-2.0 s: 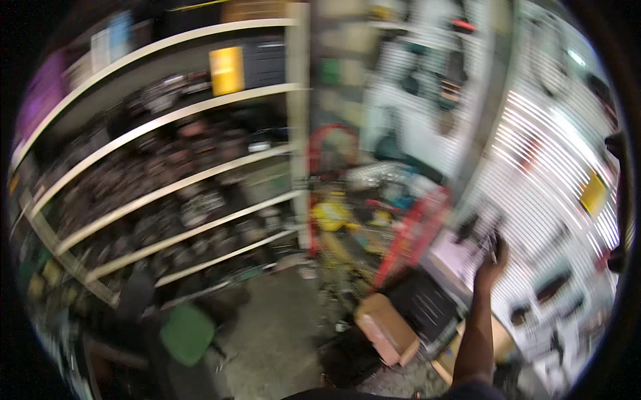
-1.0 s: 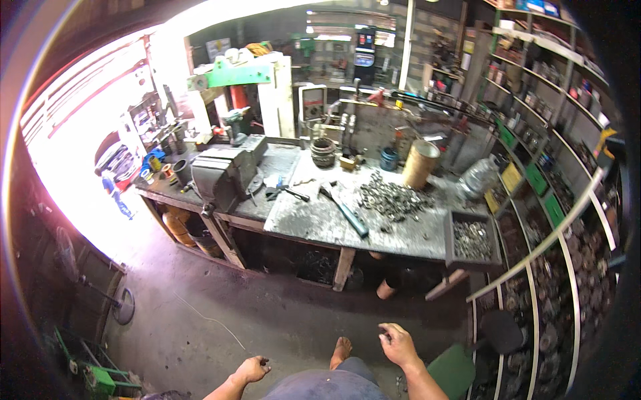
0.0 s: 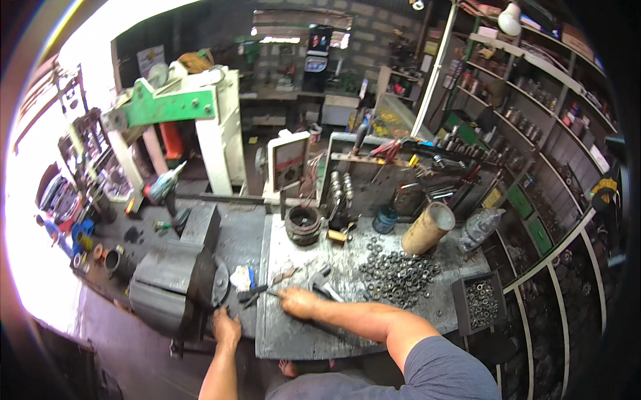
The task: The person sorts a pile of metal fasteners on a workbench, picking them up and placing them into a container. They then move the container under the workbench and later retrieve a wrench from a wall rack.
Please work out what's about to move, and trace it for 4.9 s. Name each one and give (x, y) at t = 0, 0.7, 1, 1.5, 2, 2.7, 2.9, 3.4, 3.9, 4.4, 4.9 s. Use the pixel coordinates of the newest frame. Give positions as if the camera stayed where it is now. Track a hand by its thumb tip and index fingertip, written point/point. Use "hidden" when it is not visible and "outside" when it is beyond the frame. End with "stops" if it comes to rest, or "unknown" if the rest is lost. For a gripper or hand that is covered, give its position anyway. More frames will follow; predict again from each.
short dark metal punch: hidden hidden hidden (245, 349) (241, 351) (237, 354) (236, 355) (240, 347) (243, 333) (246, 318) (246, 321)
left hand: (236, 318)/(225, 307) (240, 320)/(237, 313) (247, 336)/(241, 330) (248, 350)/(243, 346) (251, 357)/(246, 353) (248, 360)/(243, 355) (247, 363)/(243, 358) (250, 355)/(237, 345) (249, 338)/(238, 328) (254, 319)/(244, 314) (253, 320)/(244, 316)
right hand: (288, 308)/(291, 306) (430, 153)/(431, 150) (424, 142)/(424, 144) (417, 146)/(417, 139) (424, 142)/(424, 138) (421, 145)/(422, 135) (423, 144)/(421, 135) (406, 162)/(404, 149) (333, 314)/(321, 304) (330, 310)/(317, 300) (326, 328)/(312, 320)

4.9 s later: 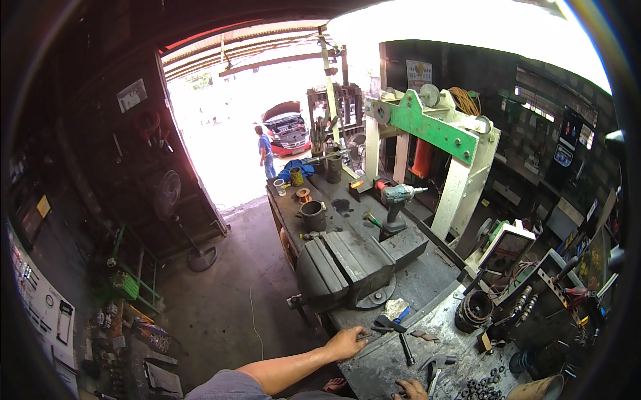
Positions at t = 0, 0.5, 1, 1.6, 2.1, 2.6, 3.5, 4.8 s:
short dark metal punch: (363, 336) (358, 337) (356, 336) (356, 334) (352, 333) (365, 344) (392, 366) (388, 353)
thin dark metal punch: hidden hidden hidden hidden hidden hidden (402, 375) (388, 357)
left hand: (368, 341)/(365, 331) (363, 342)/(361, 334) (360, 341)/(360, 334) (360, 339)/(359, 332) (356, 338)/(355, 333) (375, 331)/(379, 322) (392, 375)/(396, 369) (377, 359)/(393, 345)
right hand: (398, 395)/(400, 381) (400, 396)/(402, 383) (398, 399)/(399, 386) (399, 397)/(399, 384) outside/(394, 390) (397, 360)/(400, 354) (406, 377)/(413, 370) outside

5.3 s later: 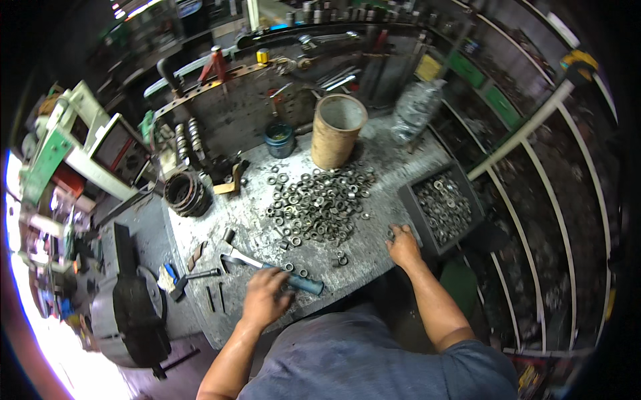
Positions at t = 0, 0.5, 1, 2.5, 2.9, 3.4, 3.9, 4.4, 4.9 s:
pile of metal nuts and washers: (319, 205) (319, 205) (319, 205) (312, 200) (316, 201) (322, 199) (305, 203) (308, 206) (334, 201)
left hand: (288, 295)/(284, 275) (305, 295)/(291, 279) (320, 269)/(316, 259) (342, 228)/(333, 218) (341, 233)/(332, 218) (333, 228)/(324, 221) (298, 232)/(293, 234) (295, 243)/(294, 251) (417, 190)/(411, 186)
right hand: (389, 241)/(392, 228) (334, 271)/(327, 264) (400, 226)/(401, 210) (355, 196)/(348, 172) (368, 169)/(365, 167) (436, 193)/(442, 170) (339, 222)/(330, 184) (341, 198)/(344, 187) (435, 184)/(436, 175)

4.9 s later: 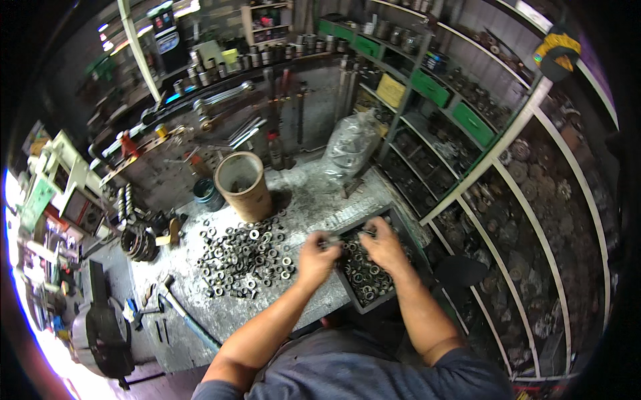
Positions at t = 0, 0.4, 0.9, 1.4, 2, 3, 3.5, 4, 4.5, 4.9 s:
left hand: (338, 244)/(332, 239) (300, 267)/(292, 249) (224, 246)/(206, 228) (257, 270)/(237, 237) (247, 270)/(236, 255) (367, 259)/(365, 238) (283, 338)/(284, 319) (263, 341)/(253, 323) (235, 312)/(203, 301) (270, 307)/(237, 273)
right hand: (360, 236)/(365, 224) (338, 253)/(336, 232) (265, 243)/(272, 225) (264, 275)/(263, 233) (258, 271)/(248, 244) (388, 235)/(393, 214) (302, 316)/(295, 301) (268, 287)/(262, 268) (296, 253)/(294, 248) (367, 261)/(370, 242)

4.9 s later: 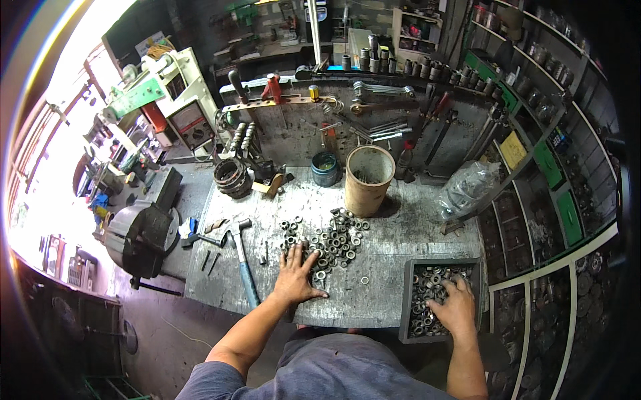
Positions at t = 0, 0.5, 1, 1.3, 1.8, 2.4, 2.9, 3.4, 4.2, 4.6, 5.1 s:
pile of metal nuts and washers: (325, 245) (323, 247) (327, 256) (328, 254) (337, 256) (330, 257) (312, 252) (333, 252) (314, 250) (316, 249) (316, 260)
left hand: (325, 295)/(315, 250) (324, 263)/(307, 227) (321, 270)/(315, 243) (321, 267)/(318, 243) (314, 260)/(312, 243) (302, 245)/(298, 237) (271, 242)/(270, 242) (339, 250)/(337, 245) (304, 329)/(303, 305) (321, 284)/(302, 240) (314, 277)/(309, 266)
right hand: (434, 299)/(447, 283) (319, 234)/(328, 213) (333, 272)/(331, 243) (330, 270)/(330, 247) (361, 242)/(360, 232) (391, 286)/(413, 263) (330, 269)/(333, 259) (394, 250)/(401, 251) (341, 292)/(349, 266) (330, 260)/(341, 232) (329, 276)/(325, 264)

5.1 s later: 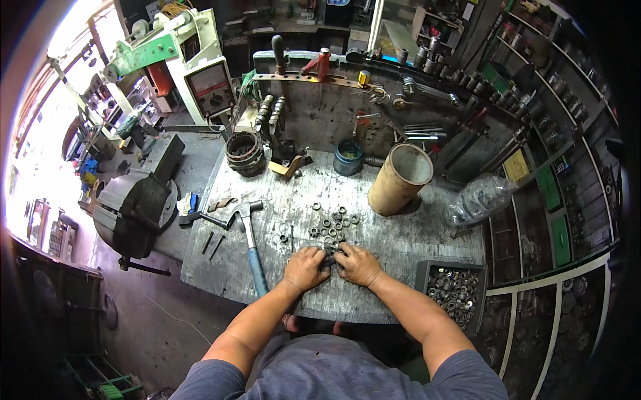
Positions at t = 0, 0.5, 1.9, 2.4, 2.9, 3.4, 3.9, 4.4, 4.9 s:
pile of metal nuts and washers: (332, 252) (348, 251) (323, 245) (331, 240) (342, 241) (327, 237) (309, 238) (293, 261) (448, 275)
left hand: (326, 269)/(322, 257) (329, 237)/(324, 230) (322, 267)/(319, 233) (326, 263)/(323, 234) (318, 254)/(314, 231) (286, 230)/(286, 226) (284, 254)/(285, 247) (288, 249)/(290, 246) (430, 268)/(432, 258)
right hand: (340, 268)/(338, 255) (408, 250)/(408, 247) (332, 262)/(325, 234) (347, 247)/(348, 238) (458, 276)/(466, 271) (338, 286)/(358, 248) (315, 242)/(322, 214) (324, 238)/(327, 227) (454, 278)/(460, 277)

